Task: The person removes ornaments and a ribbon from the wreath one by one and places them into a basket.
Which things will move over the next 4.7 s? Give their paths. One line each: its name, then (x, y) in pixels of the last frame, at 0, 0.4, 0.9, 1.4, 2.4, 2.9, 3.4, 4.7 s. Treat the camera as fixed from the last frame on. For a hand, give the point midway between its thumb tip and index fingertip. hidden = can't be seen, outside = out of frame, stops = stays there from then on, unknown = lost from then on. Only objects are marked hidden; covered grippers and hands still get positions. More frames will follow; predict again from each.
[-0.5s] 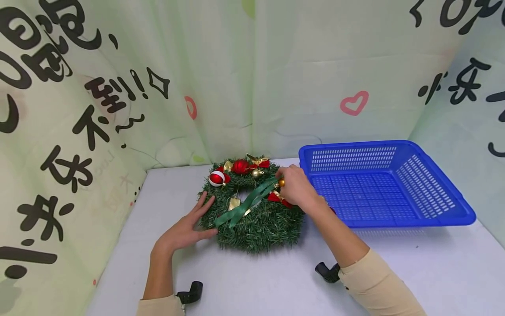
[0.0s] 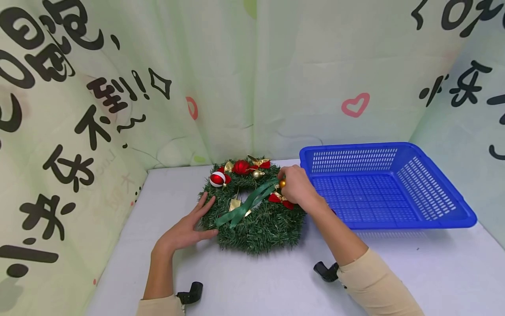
orange-gold ball ornament: (282, 183) (283, 183) (283, 180) (284, 180) (299, 183) (312, 185) (323, 187) (342, 197)
right hand: (290, 184) (290, 184) (290, 182) (289, 181) (302, 183) (316, 185) (327, 185) (343, 196)

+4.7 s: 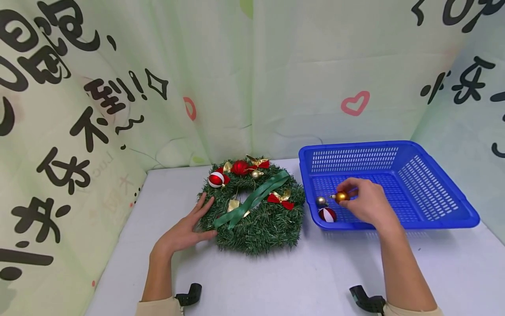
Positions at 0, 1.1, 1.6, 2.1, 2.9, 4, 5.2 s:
orange-gold ball ornament: (342, 197) (342, 210) (343, 212) (344, 220) (344, 220) (344, 220) hidden
right hand: (343, 196) (346, 210) (346, 211) (345, 211) (344, 206) (335, 185) (287, 179)

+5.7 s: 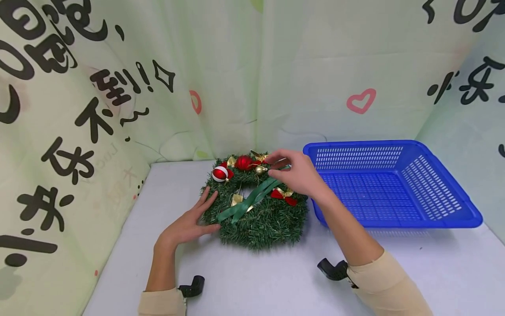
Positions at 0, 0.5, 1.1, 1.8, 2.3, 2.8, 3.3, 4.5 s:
right hand: (273, 167) (263, 163) (264, 166) (264, 169) (266, 170) (265, 169) stops

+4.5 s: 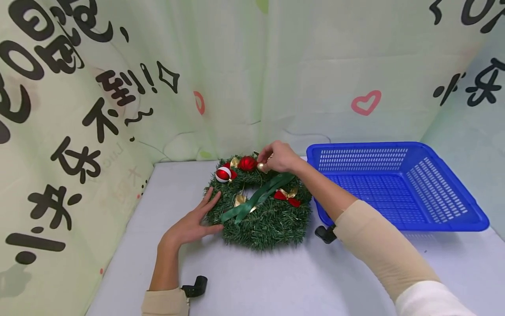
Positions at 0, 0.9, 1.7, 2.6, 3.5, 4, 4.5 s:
small pale gold ball ornament: (260, 166) (272, 170) (289, 176) (312, 180) (329, 184) (336, 185) (339, 188)
right hand: (267, 167) (278, 170) (294, 178) (316, 181) (333, 183) (340, 184) (342, 187)

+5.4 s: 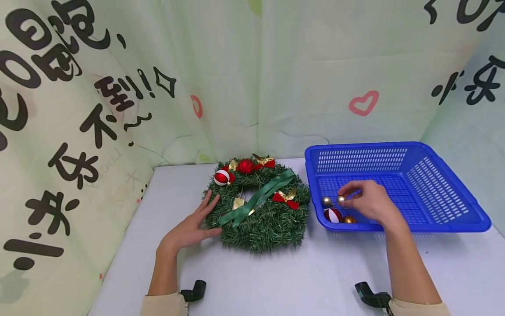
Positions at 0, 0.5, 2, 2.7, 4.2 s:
small pale gold ball ornament: (341, 199) (342, 205) (341, 209) stops
right hand: (343, 198) (344, 204) (344, 205) (343, 200) (335, 175)

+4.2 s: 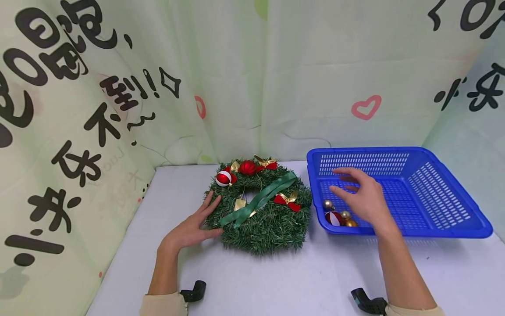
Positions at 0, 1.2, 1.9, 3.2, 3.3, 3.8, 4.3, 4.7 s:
right hand: (336, 178) (285, 177) (257, 169) (251, 156) (250, 156) (246, 156) (248, 162) (251, 165)

